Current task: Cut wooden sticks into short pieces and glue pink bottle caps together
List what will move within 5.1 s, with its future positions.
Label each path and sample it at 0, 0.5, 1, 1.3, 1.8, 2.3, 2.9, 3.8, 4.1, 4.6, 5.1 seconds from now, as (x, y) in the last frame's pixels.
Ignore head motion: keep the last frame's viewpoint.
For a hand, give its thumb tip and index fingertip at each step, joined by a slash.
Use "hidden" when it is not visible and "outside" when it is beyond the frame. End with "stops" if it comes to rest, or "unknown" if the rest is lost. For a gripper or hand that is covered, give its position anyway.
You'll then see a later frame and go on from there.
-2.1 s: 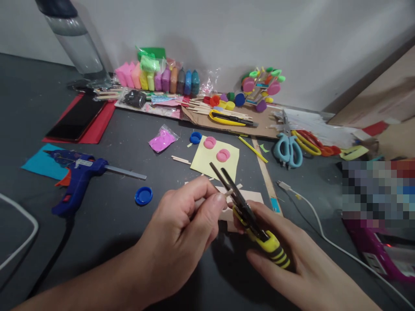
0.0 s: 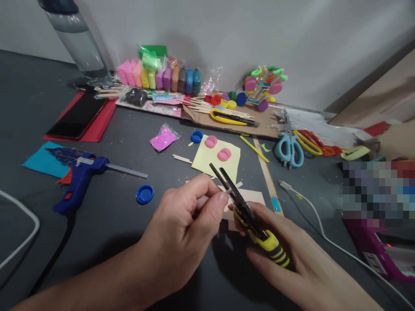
yellow and black snips: (249, 219) (249, 219) (246, 219) (260, 215) (256, 194) (274, 194) (274, 194) (257, 197) (261, 196) (258, 207) (256, 211)
bunch of short wooden sticks: (228, 192) (227, 192) (224, 194) (229, 188) (228, 200) (222, 199) (216, 192) (239, 199) (236, 196) (232, 199) (233, 198)
left hand: (225, 193)/(217, 220) (223, 193)/(215, 221) (222, 190)/(221, 211) (224, 191)/(223, 211) (226, 199)/(228, 213) (214, 199)/(211, 214) (209, 195)/(208, 208) (245, 194)/(240, 205) (242, 190)/(237, 202) (232, 189)/(232, 199) (237, 191)/(227, 206)
right hand: (245, 240)/(237, 203) (250, 237)/(238, 209) (254, 234)/(240, 217) (257, 231)/(252, 199) (259, 204)/(257, 188) (236, 202)/(229, 212) (229, 196)/(229, 207) (260, 211)/(263, 188) (269, 210)/(267, 185) (257, 212)/(254, 169) (260, 217)/(249, 180)

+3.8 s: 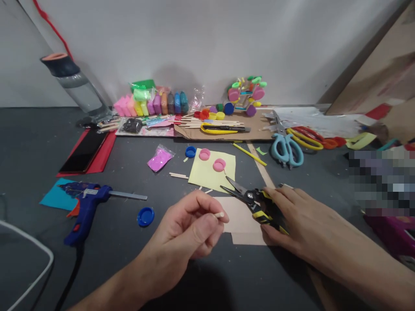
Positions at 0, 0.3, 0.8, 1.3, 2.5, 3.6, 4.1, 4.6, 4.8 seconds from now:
yellow and black snips: (258, 206) (260, 204) (248, 219) (247, 223) (246, 222) (245, 223) (247, 220) (244, 221) (248, 219)
left hand: (222, 210)/(222, 221) (219, 206)/(220, 218) (213, 205)/(215, 214) (218, 207)/(213, 222) (216, 204)/(215, 220) (218, 202)/(213, 219) (213, 203)/(214, 217) stops
right hand: (265, 220)/(263, 194) (271, 218)/(265, 191) (253, 223)/(239, 181) (256, 228)/(236, 191) (252, 228)/(235, 197) (250, 228)/(233, 198) (246, 223)/(233, 187) (251, 228)/(236, 192) (251, 224)/(238, 191)

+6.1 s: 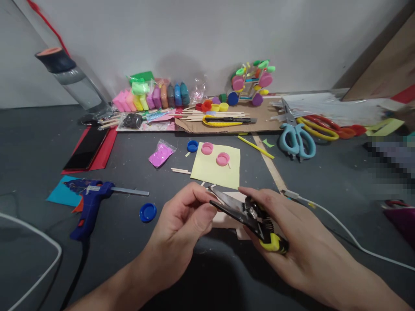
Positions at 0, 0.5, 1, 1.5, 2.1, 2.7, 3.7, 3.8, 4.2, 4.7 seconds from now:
yellow and black snips: (255, 220) (252, 219) (252, 216) (234, 225) (239, 230) stops
bunch of short wooden sticks: (215, 207) (217, 207) (180, 192) (178, 189) (189, 200) (178, 189) (188, 202) (188, 203) (198, 197) (201, 200)
short wooden stick: (209, 187) (209, 187) (209, 187) (209, 187) (209, 186) (209, 184) (193, 205) (193, 205) (203, 197) (206, 200)
left hand: (216, 200)/(213, 210) (218, 201)/(214, 215) (184, 178)/(187, 181) (172, 169)/(182, 166) (185, 178)/(191, 173) (171, 172)/(183, 164) (199, 184)/(202, 172) (199, 184)/(204, 172) (203, 188)/(211, 206) (209, 196)/(213, 220)
right hand: (256, 228)/(239, 195) (260, 224)/(241, 202) (254, 225)/(245, 204) (233, 214)/(232, 210) (199, 185)/(191, 190) (223, 183)/(222, 190) (192, 202)/(180, 190) (193, 201)/(179, 191) (200, 197)/(190, 187) (199, 209)/(188, 189)

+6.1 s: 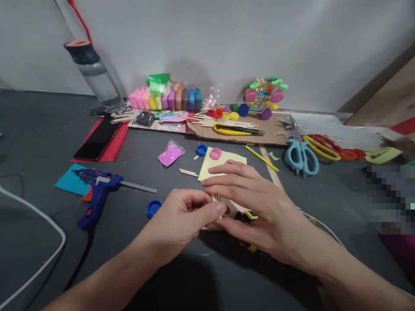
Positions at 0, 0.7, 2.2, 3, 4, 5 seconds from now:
bunch of short wooden sticks: (217, 206) hidden (231, 176) (232, 177) hidden (234, 175)
short wooden stick: hidden (203, 192) (203, 192) (203, 192) (189, 182) (190, 176)
left hand: (229, 203)/(221, 222) (208, 173)/(210, 179) (199, 171)/(205, 178) (194, 170)/(201, 173) (171, 154)/(177, 155) (170, 225)/(160, 218)
right hand: (212, 214)/(205, 198) (229, 184)/(221, 172) (241, 172)/(240, 178) (242, 169)/(249, 174) (202, 181)/(204, 186) unknown

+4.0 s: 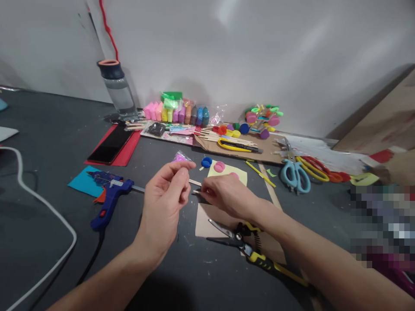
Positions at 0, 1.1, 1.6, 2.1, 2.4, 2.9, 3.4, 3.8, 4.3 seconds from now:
yellow and black snips: (249, 244) (249, 244) (249, 244) (251, 245) (253, 249) (295, 179) (282, 174) (327, 167) (327, 167)
blue hot glue gun: (113, 191) (113, 191) (112, 189) (116, 178) (146, 178) (164, 177) (201, 193) (279, 217) (322, 205)
left hand: (190, 166)/(195, 168) (188, 227)/(176, 222) (105, 214)/(97, 222) (107, 215)/(94, 229) (138, 209)/(126, 222) (157, 211)/(144, 221) (194, 233)/(182, 250) (272, 259)/(265, 258) (203, 167)/(203, 158)

